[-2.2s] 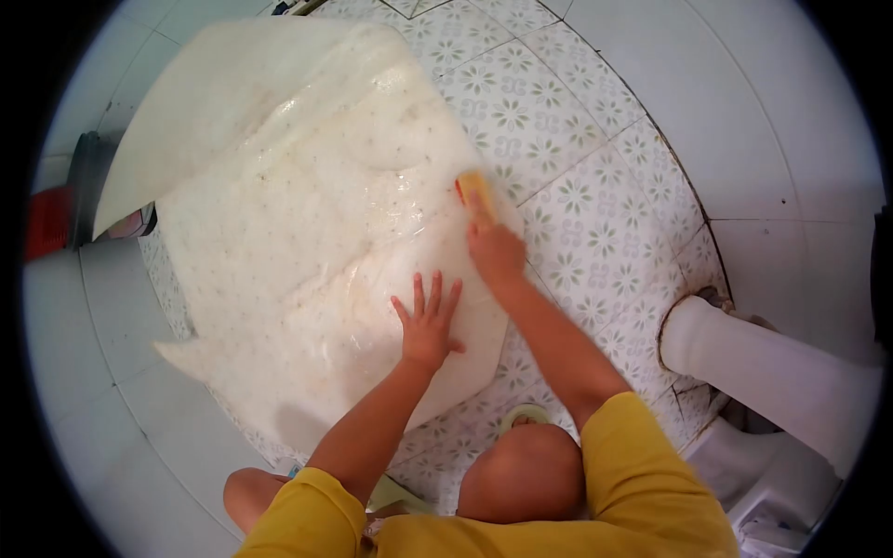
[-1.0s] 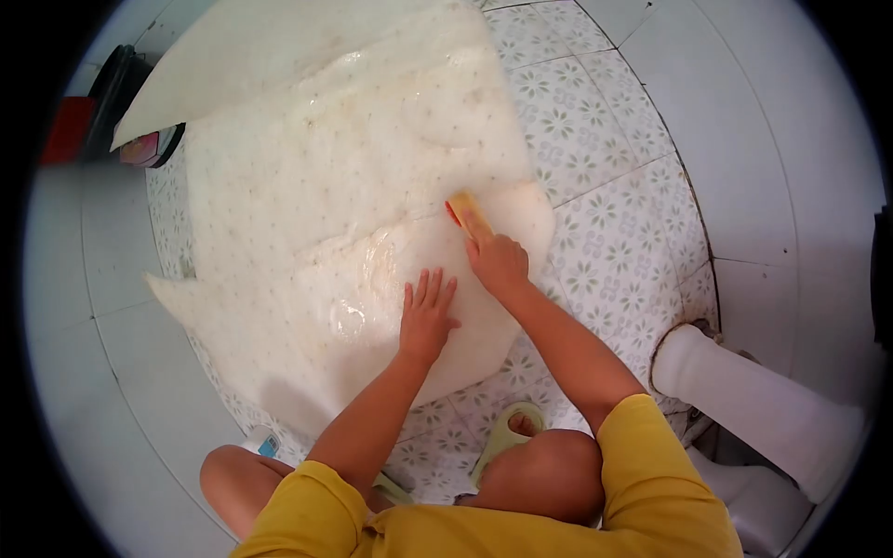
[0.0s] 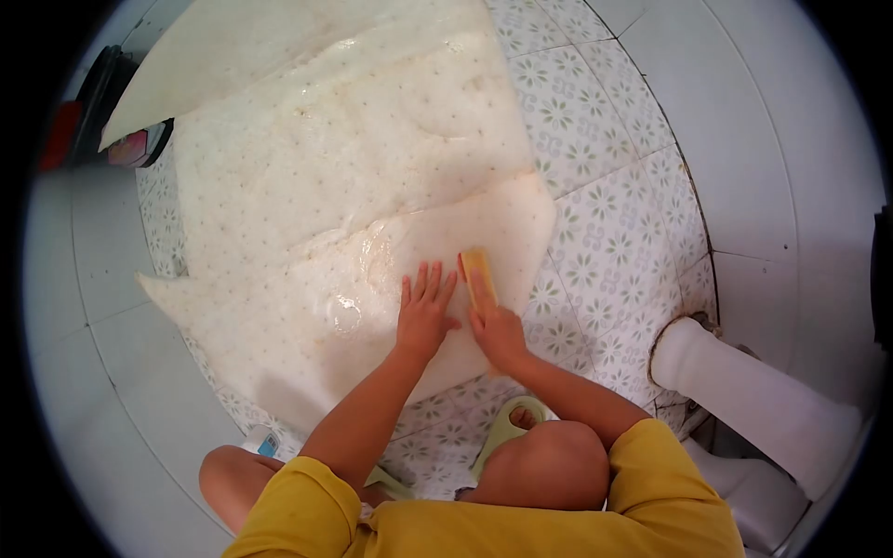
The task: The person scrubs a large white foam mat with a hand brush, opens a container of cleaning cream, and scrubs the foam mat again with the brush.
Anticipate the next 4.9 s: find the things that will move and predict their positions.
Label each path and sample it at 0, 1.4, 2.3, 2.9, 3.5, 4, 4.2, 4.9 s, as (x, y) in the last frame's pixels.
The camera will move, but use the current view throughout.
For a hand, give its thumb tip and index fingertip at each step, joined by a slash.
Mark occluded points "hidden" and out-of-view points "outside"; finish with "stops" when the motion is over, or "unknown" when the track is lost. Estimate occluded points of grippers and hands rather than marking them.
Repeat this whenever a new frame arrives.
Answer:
yellow scrub brush with red bristles: (477, 279) (457, 260) (423, 229) (422, 245) (427, 270) (406, 250) (410, 257) (374, 228)
left hand: (455, 325)/(453, 272) (440, 322)/(426, 276) (440, 332)/(434, 297) (435, 334)/(421, 290) (437, 338)/(424, 296) (436, 339)/(425, 300) (437, 338)/(426, 301) (438, 334)/(427, 308)
right hand: (473, 313)/(480, 270) (471, 291)/(458, 252) (430, 256)/(418, 217) (429, 276)/(417, 238) (434, 298)/(420, 262) (418, 279)/(401, 245) (420, 289)/(405, 251) (392, 263)/(373, 228)

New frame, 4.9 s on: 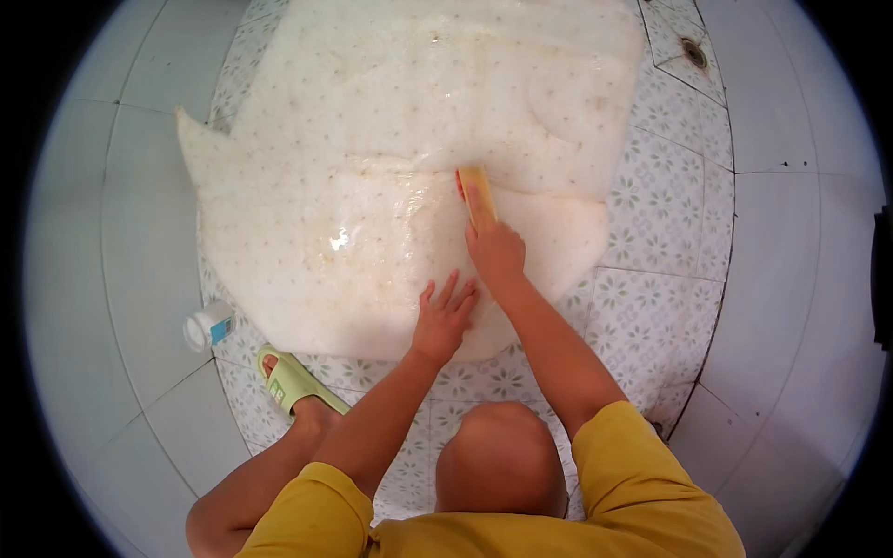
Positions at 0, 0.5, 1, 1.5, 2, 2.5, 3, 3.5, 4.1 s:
yellow scrub brush with red bristles: (476, 197) (477, 197) (486, 233) (492, 277) (475, 294) (463, 271) (453, 215) (464, 190) (458, 261)
left hand: (466, 322)/(474, 294) (467, 324)/(474, 295) (459, 321)/(477, 292) (448, 318)/(469, 289) (440, 324)/(444, 283) (439, 325)/(445, 286) (441, 323)/(446, 285) (439, 321)/(446, 285) (442, 315)/(447, 281)
right hand: (470, 238)/(475, 196) (471, 233)/(477, 192) (476, 261)/(485, 221) (491, 311)/(491, 272) (473, 317)/(469, 280) (463, 303)/(463, 263) (447, 253)/(449, 210) (454, 234)/(465, 191) (451, 288)/(458, 249)

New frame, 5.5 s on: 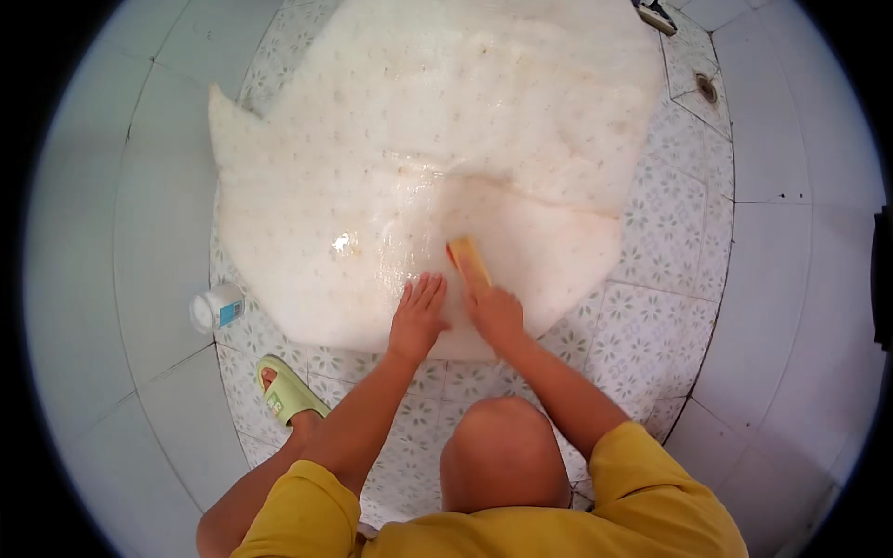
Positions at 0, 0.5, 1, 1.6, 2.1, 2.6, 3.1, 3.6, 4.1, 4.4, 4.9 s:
yellow scrub brush with red bristles: (469, 265) (468, 251) (483, 219) (488, 241) (479, 189) (478, 187) (478, 202) (453, 258) (433, 300) (450, 235) (435, 292)
right hand: (467, 295)/(464, 255) (465, 279)/(467, 243) (476, 243)/(484, 211) (479, 270)/(487, 235) (472, 216)/(480, 177) (471, 218)/(479, 180) (465, 228)/(479, 191) (439, 281)/(455, 253) (420, 321)/(437, 290) (434, 253)/(454, 225) (421, 313)/(436, 282)

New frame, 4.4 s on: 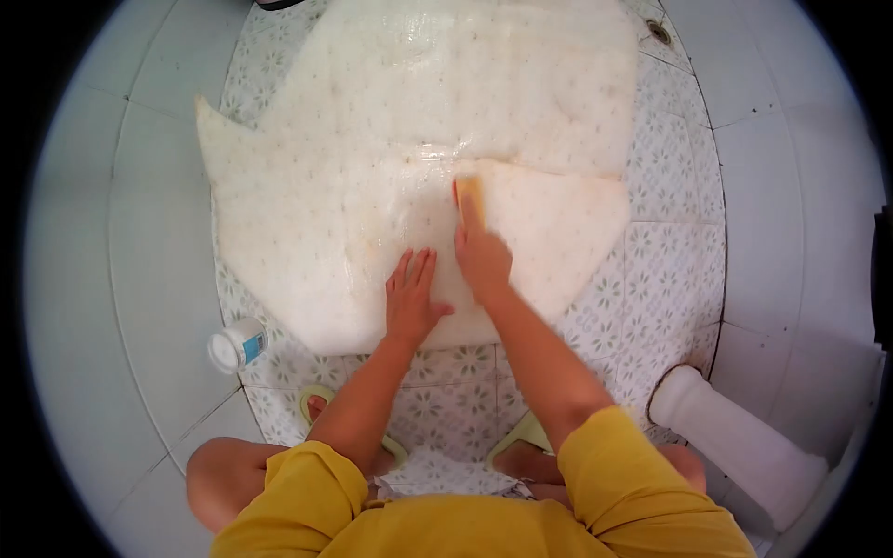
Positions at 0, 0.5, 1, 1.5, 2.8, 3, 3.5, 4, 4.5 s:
yellow scrub brush with red bristles: (470, 205) (468, 266) (496, 262) (491, 261) (411, 254) (424, 250) (459, 253) stops
right hand: (459, 226)/(471, 195) (459, 291)/(467, 255) (484, 293)/(498, 253) (506, 284)/(491, 249) (434, 277)/(406, 255) (453, 272)/(423, 250) (485, 273)/(451, 252) stops

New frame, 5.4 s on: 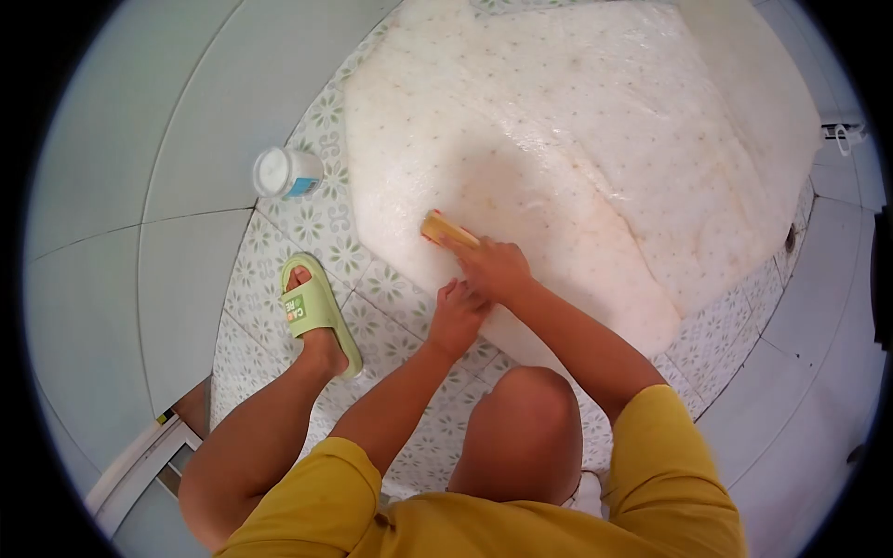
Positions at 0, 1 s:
yellow scrub brush with red bristles: (449, 233) (496, 257)
right hand: (473, 269)/(454, 239) (508, 289)/(491, 258)

